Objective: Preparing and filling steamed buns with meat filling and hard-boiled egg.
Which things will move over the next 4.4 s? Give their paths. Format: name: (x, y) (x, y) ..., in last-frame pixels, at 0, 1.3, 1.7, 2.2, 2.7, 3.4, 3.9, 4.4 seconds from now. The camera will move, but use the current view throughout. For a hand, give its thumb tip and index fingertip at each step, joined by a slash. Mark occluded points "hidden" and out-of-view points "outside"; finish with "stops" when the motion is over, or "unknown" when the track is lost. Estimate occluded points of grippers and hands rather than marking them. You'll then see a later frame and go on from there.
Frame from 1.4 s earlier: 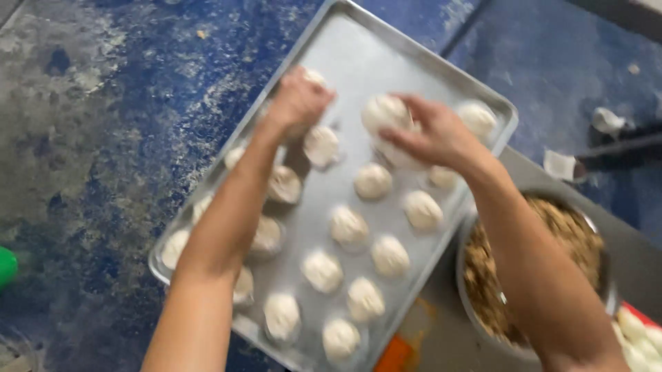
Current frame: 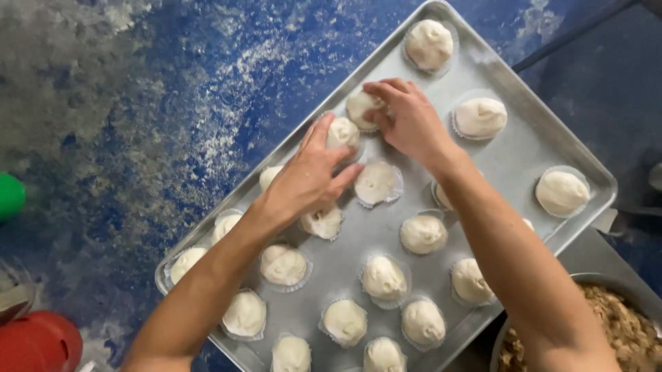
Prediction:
white pleated bun: (364, 109) (411, 84) (411, 84) hidden hidden hidden hidden hidden
white pleated bun: (341, 135) (373, 128) stops
metal spoon: hidden hidden outside outside outside outside outside (511, 360)
left hand: (359, 171)/(357, 156) (362, 286)/(364, 251) outside outside outside outside outside outside
right hand: (371, 115)/(368, 85) (474, 150)/(569, 94) outside outside outside outside outside outside

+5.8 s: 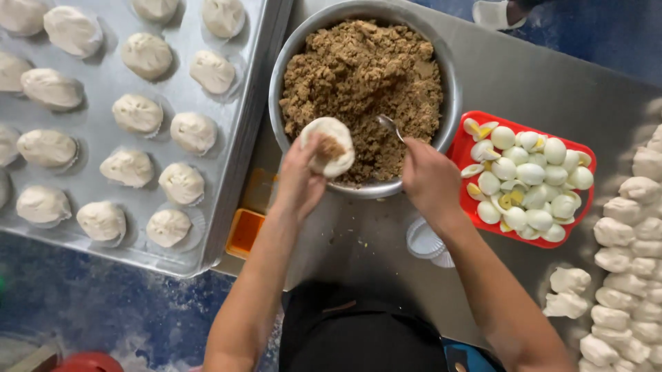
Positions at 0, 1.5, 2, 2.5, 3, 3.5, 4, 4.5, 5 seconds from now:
white dough piece: (327, 147) (359, 171) (375, 184) (421, 233) (376, 284) (378, 314) (393, 325) (420, 323) outside
metal spoon: (393, 128) (368, 157) (391, 140) stops
hard-boiled egg piece: hidden hidden (530, 215) (522, 228) (405, 280) (402, 285) (414, 280) (437, 297) (439, 347)
left hand: (315, 135)/(326, 127) (346, 162)/(340, 144) (331, 163)/(340, 152) (372, 197)/(380, 185) (347, 240)/(353, 227) (370, 280)/(372, 268) (385, 292)/(385, 277) (405, 285)/(407, 270) (433, 329)/(432, 300)
right hand: (409, 151)/(405, 140) (396, 192)/(394, 171) (522, 214)/(531, 205) (512, 229)/(535, 223) (402, 287)/(406, 269) (398, 292)/(404, 275) (417, 285)/(418, 263) (443, 304)/(440, 289) (457, 360)/(456, 346)

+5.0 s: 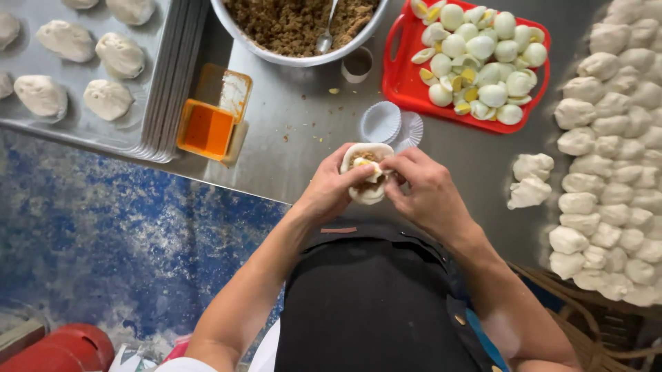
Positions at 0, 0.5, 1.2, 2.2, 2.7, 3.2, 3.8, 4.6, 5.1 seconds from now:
white dough piece: (367, 173) (404, 138) (434, 147) (432, 165) (426, 140) (430, 137) (426, 139) (421, 133) (420, 139)
hard-boiled egg piece: (367, 167) (397, 138) (423, 148) hidden hidden hidden hidden hidden hidden
left hand: (369, 166)/(372, 149) (399, 139)/(400, 113) (425, 148)/(428, 123) (418, 175)/(441, 144) (413, 139)/(423, 120) (415, 143)/(420, 120) (406, 146)/(430, 112) (385, 98)/(422, 103) (397, 107)/(428, 123)
right hand: (386, 180)/(383, 163) (446, 155)/(450, 146) (464, 153)/(476, 138) (433, 176)/(444, 164) (432, 158)/(457, 118) (431, 151)/(443, 144) (437, 164)/(433, 139) (437, 148)/(443, 136) (433, 155)/(445, 136)

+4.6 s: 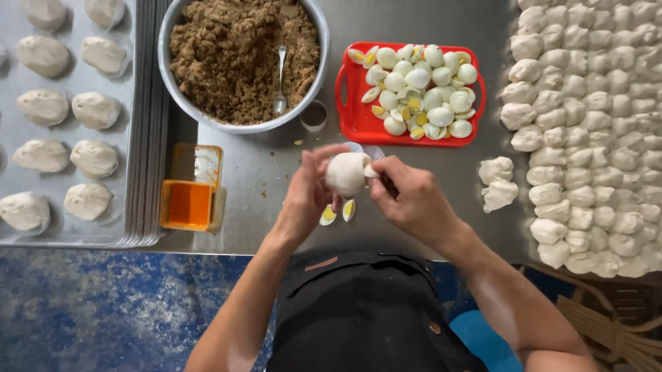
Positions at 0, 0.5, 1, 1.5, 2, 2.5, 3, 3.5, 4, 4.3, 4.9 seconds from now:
white dough piece: (348, 174) (349, 180) (342, 205) (342, 208) (451, 192) (408, 193) (406, 200) stops
white dough piece: (500, 194) (500, 194) (500, 194) (500, 194) (500, 194) (500, 194) (500, 194) (500, 194) (489, 191) (389, 202) (377, 193)
white paper liner: (373, 153) (373, 153) (373, 153) (373, 153) (405, 179) (406, 195) (405, 204) stops
left hand: (304, 154)/(345, 145) (319, 157)/(358, 159) (326, 186)/(347, 182) (322, 187)/(342, 187) (415, 208)/(405, 192) (398, 184)/(405, 187) (405, 338)/(387, 313) (411, 319)/(381, 276) (390, 187)/(414, 231) (371, 137)/(419, 136) (354, 133)/(392, 110)
right hand: (369, 180)/(372, 169) (366, 188)/(372, 170) (353, 210)/(355, 203) (341, 222)/(334, 186) (442, 192)/(459, 173) (412, 209)/(412, 183) (451, 271)/(397, 215) (455, 176)/(428, 179) (505, 190)/(513, 187) (405, 196)/(407, 188) (397, 178)/(421, 118)

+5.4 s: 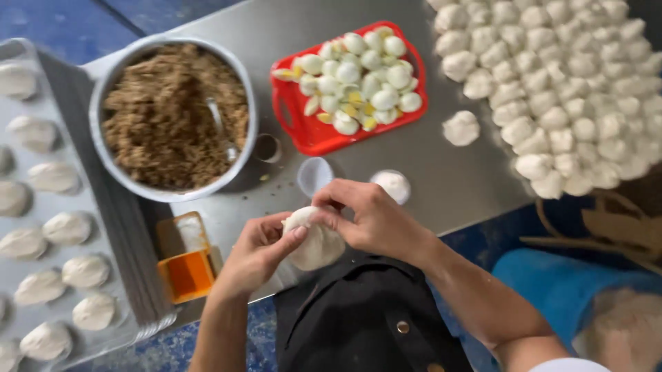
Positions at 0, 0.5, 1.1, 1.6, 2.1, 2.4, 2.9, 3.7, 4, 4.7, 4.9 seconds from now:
white dough piece: (312, 238) (206, 249) (143, 270) (171, 222) (164, 227) (154, 194) (124, 165) (160, 175) (152, 171) (144, 182) (137, 196)
metal spoon: (222, 130) (222, 130) (199, 141) (202, 155) (205, 170) (177, 167) (171, 167) (200, 165) (194, 166) (224, 152) (233, 141)
left hand: (305, 233)/(318, 219) (168, 241)/(195, 229) (120, 278)/(138, 253) (165, 228)/(171, 217) (148, 227)/(157, 216) (123, 190)/(147, 178) (93, 163)/(118, 153) (139, 172)/(155, 161) (122, 165)/(147, 156) (116, 182)/(133, 164) (116, 193)/(131, 177)
right hand: (317, 218)/(320, 206) (207, 182)/(207, 178) (189, 123)/(194, 121) (222, 157)/(226, 158) (202, 168)/(208, 174) (172, 172)/(168, 168) (171, 186)/(154, 164) (181, 177)/(179, 169) (176, 198)/(161, 176) (193, 173)/(194, 163) (203, 152)/(207, 149)

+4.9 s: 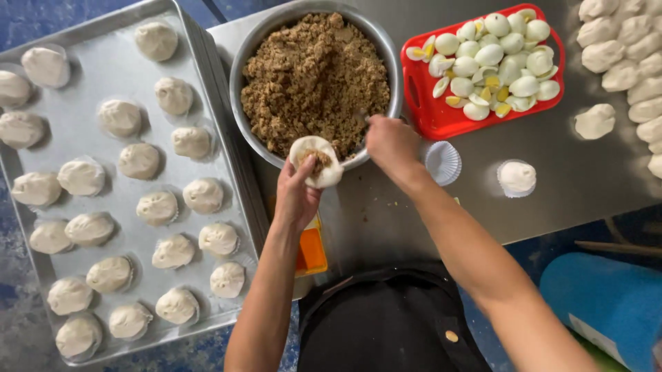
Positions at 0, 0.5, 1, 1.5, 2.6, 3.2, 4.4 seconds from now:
white dough piece: (316, 162) (329, 166) (321, 158) (304, 174) (412, 219) (438, 219) (397, 239)
metal spoon: (366, 121) (368, 140) (349, 164) (375, 135) stops
hard-boiled egg half: (437, 222) (437, 222) (437, 222) (437, 222) (443, 217) (445, 222) (399, 230)
left hand: (309, 157)/(310, 143) (321, 157)/(325, 148) (317, 149)/(316, 139) (302, 166)/(302, 154) (421, 218)/(417, 206) (434, 219)/(436, 204) (395, 237)/(398, 214)
right hand: (372, 128)/(371, 125) (382, 153)/(374, 146) (362, 181)/(354, 160) (458, 185)/(461, 172) (454, 223)/(444, 214) (457, 239)/(453, 224) (423, 229)/(413, 217)

